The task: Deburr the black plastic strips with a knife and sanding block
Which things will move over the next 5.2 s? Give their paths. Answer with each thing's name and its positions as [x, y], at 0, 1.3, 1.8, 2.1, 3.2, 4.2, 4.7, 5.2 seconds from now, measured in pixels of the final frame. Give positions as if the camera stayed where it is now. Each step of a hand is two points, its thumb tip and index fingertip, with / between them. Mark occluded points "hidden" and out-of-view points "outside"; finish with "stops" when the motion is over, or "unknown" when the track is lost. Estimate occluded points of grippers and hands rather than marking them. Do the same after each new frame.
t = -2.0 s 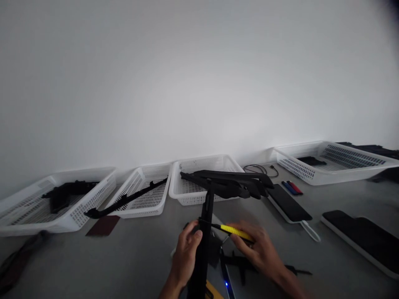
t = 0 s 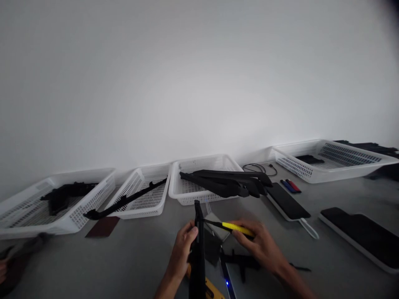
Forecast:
long black plastic strip: [198, 259] [198, 260] [197, 260] [197, 259] [200, 253] [202, 253] [195, 251] [195, 250]
left hand: [199, 226]/[200, 233] [199, 229]/[204, 228] [199, 228]/[203, 230] [198, 227]/[203, 228] [192, 225]/[200, 218] [194, 226]/[202, 218] [191, 221]/[199, 215] [191, 220]/[196, 217]
right hand: [230, 229]/[226, 231] [232, 227]/[226, 227] [234, 224]/[228, 223] [232, 228]/[226, 227] [231, 227]/[226, 225] [230, 224]/[225, 222] [230, 228]/[224, 226] [226, 231]/[219, 229]

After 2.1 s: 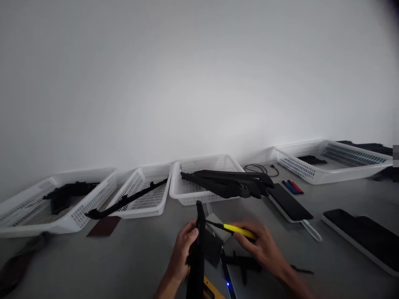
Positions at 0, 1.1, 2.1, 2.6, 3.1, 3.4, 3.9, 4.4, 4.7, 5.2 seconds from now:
long black plastic strip: [198, 259] [200, 253] [202, 253] [196, 251] [195, 250] [199, 250] [197, 249] [196, 247] [195, 243] [195, 241]
slim yellow utility knife: [236, 229] [235, 229] [234, 224] [234, 226] [230, 230] [231, 229] [232, 227] [232, 225] [231, 237] [229, 238]
left hand: [199, 227]/[204, 228] [192, 225]/[201, 218] [194, 226]/[202, 218] [191, 221]/[199, 215] [191, 220]/[197, 217] [201, 226]/[197, 219] [200, 227]/[200, 217] [193, 227]/[196, 214] [192, 226]/[194, 213] [189, 221]/[191, 209]
right hand: [232, 228]/[227, 228] [232, 228]/[227, 225] [230, 224]/[226, 223] [231, 229]/[225, 226] [226, 232]/[220, 230] [228, 230]/[221, 227] [228, 228]/[222, 225] [230, 229]/[223, 225] [228, 238]/[221, 236] [226, 239]/[220, 239]

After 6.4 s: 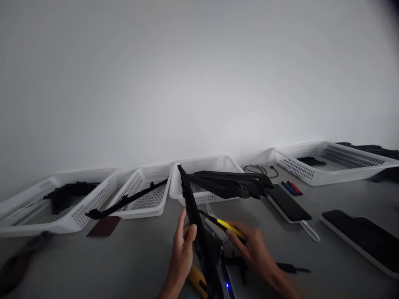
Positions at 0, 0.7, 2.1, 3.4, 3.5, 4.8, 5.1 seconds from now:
long black plastic strip: [199, 234] [192, 230] [196, 225] [195, 213] [196, 212] [194, 204] [195, 205]
slim yellow utility knife: [228, 228] [227, 236] [225, 244] [228, 229] [228, 228] [230, 231] [233, 232]
left hand: [194, 223]/[187, 209] [187, 219]/[189, 210] [189, 217]/[195, 214] [191, 219]/[201, 237] [194, 221]/[202, 236] [196, 222]/[202, 218] [195, 223]/[202, 220]
right hand: [225, 231]/[219, 229] [222, 238]/[217, 237] [222, 246]/[217, 246] [224, 232]/[219, 231] [224, 230]/[219, 228] [226, 232]/[222, 233] [228, 234]/[226, 236]

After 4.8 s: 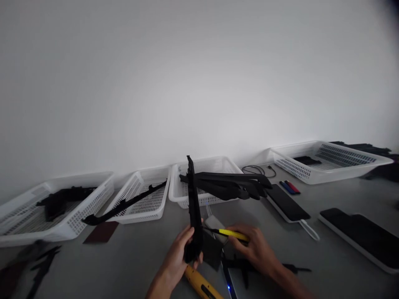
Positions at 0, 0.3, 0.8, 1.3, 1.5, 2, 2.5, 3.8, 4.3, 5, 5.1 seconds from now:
slim yellow utility knife: [231, 233] [234, 234] [233, 235] [236, 243] [234, 240] [230, 237] [231, 244] [226, 246] [227, 248] [226, 249] [228, 251]
left hand: [197, 226]/[203, 221] [195, 226]/[203, 223] [195, 225]/[202, 222] [196, 225]/[201, 221] [195, 225]/[200, 221] [195, 223]/[204, 226] [193, 221]/[204, 228] [192, 222]/[203, 220] [186, 219]/[205, 224] stops
right hand: [227, 235]/[223, 236] [229, 236]/[227, 238] [230, 237]/[226, 239] [233, 246]/[229, 247] [232, 243]/[228, 244] [227, 241]/[222, 242] [229, 245]/[224, 247] [224, 249]/[218, 247] [224, 252]/[219, 253] stops

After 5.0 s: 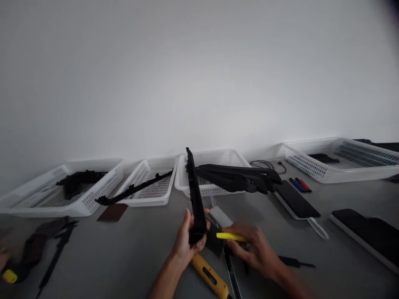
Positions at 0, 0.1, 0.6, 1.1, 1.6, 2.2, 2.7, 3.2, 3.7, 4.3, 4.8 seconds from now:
slim yellow utility knife: [229, 237] [230, 239] [230, 235] [232, 236] [231, 236] [235, 231] [236, 227] [238, 229] [236, 225] [230, 228] [229, 226]
left hand: [190, 206]/[208, 212] [190, 206]/[208, 212] [188, 209]/[208, 215] [191, 212]/[209, 215] [187, 211]/[206, 212] [192, 211]/[210, 211] [195, 210]/[207, 210] [198, 210]/[205, 226] [201, 211]/[207, 225] [194, 210]/[208, 229] [200, 214]/[206, 216]
right hand: [227, 241]/[221, 240] [228, 241]/[222, 240] [226, 237]/[222, 237] [229, 238]/[224, 240] [229, 238]/[224, 238] [231, 231]/[227, 233] [232, 229]/[227, 228] [236, 232]/[231, 232] [232, 225]/[228, 227] [228, 231]/[221, 230] [230, 229]/[224, 225]

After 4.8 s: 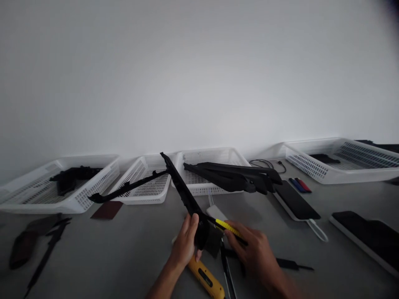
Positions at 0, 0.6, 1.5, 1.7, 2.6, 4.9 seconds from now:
long black plastic strip: [188, 200] [196, 203] [190, 206] [191, 205] hidden [200, 223]
slim yellow utility knife: [227, 227] [230, 224] [233, 239] [234, 243] [234, 228] [226, 229]
left hand: [197, 214]/[203, 216] [206, 219]/[207, 222] [189, 207]/[196, 206] [189, 208]/[197, 207] unknown
right hand: [227, 230]/[221, 225] [228, 227]/[222, 223] [232, 243]/[226, 243] [232, 242]/[226, 244] [232, 230]/[226, 231] [225, 230]/[218, 225]

